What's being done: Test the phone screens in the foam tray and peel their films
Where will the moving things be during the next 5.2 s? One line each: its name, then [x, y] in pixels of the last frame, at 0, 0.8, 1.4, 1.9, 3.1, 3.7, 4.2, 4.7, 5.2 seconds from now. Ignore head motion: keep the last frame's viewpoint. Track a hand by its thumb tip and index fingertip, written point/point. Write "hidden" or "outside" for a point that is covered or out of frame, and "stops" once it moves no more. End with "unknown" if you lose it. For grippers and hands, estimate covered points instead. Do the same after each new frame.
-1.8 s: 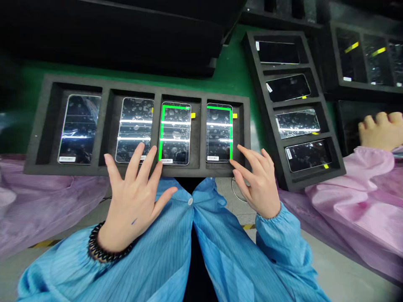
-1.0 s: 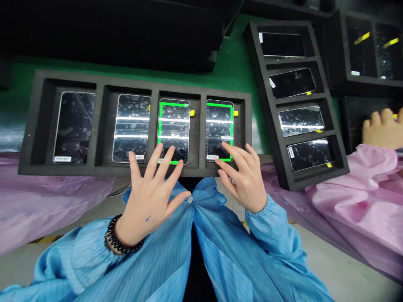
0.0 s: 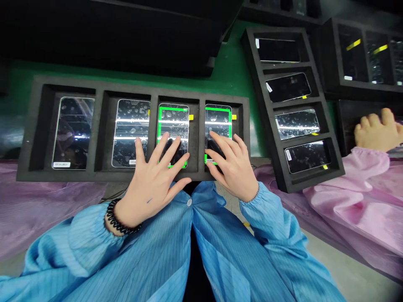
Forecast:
left hand: [187, 176]/[190, 156] [188, 124]/[189, 112] [189, 134]/[190, 118] [188, 181]/[188, 155] [159, 166]/[172, 151] [132, 131]/[145, 112] [129, 130]/[143, 116] [131, 130]/[146, 114] [133, 133]/[144, 115]
right hand: [208, 162]/[205, 154] [209, 119]/[205, 115] [208, 125]/[203, 120] [209, 167]/[204, 158] [210, 172]/[203, 165] [237, 125]/[233, 116] [239, 118]/[235, 112] [233, 139]/[234, 116] [235, 157]/[242, 120]

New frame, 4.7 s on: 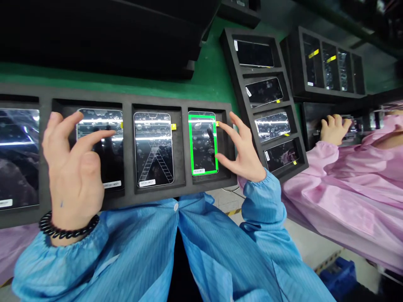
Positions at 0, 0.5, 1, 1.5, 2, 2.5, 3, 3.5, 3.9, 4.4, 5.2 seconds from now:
right hand: [218, 147]/[218, 124] [221, 165]/[226, 129] [215, 164]/[203, 156] [215, 130]/[210, 120] [207, 159]/[201, 149] [197, 189]/[193, 181] [192, 127]/[189, 116] [201, 150]/[197, 138] [217, 174]/[210, 164] [222, 156]/[210, 153] [164, 144]/[163, 133]

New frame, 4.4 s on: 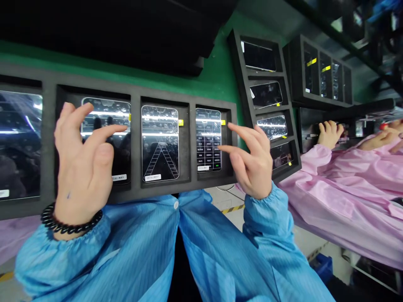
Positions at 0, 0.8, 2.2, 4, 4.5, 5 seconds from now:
left hand: [111, 150]/[129, 126] [104, 145]/[123, 128] [101, 144]/[124, 128] unknown
right hand: [231, 152]/[217, 149] [172, 139]/[169, 128] [145, 118]/[142, 109] [240, 139]/[223, 140] [182, 126]/[176, 113] [175, 137]/[170, 127]

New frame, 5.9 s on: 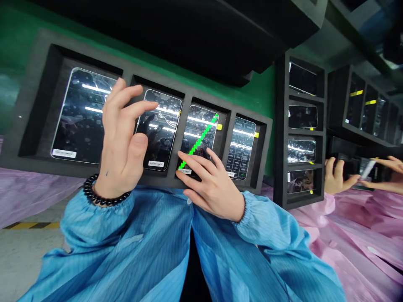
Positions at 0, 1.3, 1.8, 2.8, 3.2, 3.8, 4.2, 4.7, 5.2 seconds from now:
left hand: [136, 132]/[157, 114] [144, 137]/[160, 108] [145, 140]/[164, 109] [145, 137]/[164, 110] [145, 137]/[163, 112] [146, 134]/[162, 112] [147, 134]/[163, 114] [150, 136]/[165, 114] [189, 147]/[202, 121]
right hand: [183, 190]/[177, 175] [199, 148]/[196, 136] [206, 179]/[202, 168] [218, 130]/[213, 123] [206, 149]/[199, 142] [189, 176]/[184, 167] unknown

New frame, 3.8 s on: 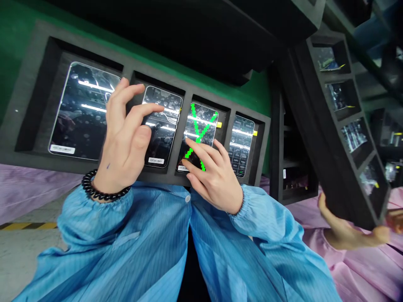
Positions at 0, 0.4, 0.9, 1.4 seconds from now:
left hand: [148, 129]/[163, 108] [149, 129]/[164, 110] [152, 132]/[166, 111] [190, 144]/[203, 118]

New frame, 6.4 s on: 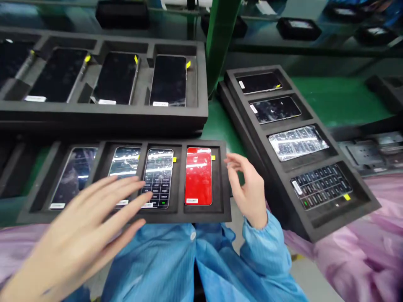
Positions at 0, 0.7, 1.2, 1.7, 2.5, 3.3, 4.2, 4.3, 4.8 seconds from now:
left hand: [146, 221]/[161, 199] [142, 222]/[150, 207] [157, 212]/[151, 208] [151, 220]/[151, 211] [143, 239]/[150, 202] [149, 236]/[152, 202] [136, 232]/[139, 191] [141, 227]/[143, 186] [164, 202]/[164, 167]
right hand: [232, 166]/[225, 155] [216, 190]/[209, 179] [169, 168]/[167, 155] [209, 190]/[196, 178] [203, 205]/[194, 193] [199, 206]/[191, 189] [211, 190]/[206, 169] [213, 175]/[209, 157] [209, 143]/[204, 150]

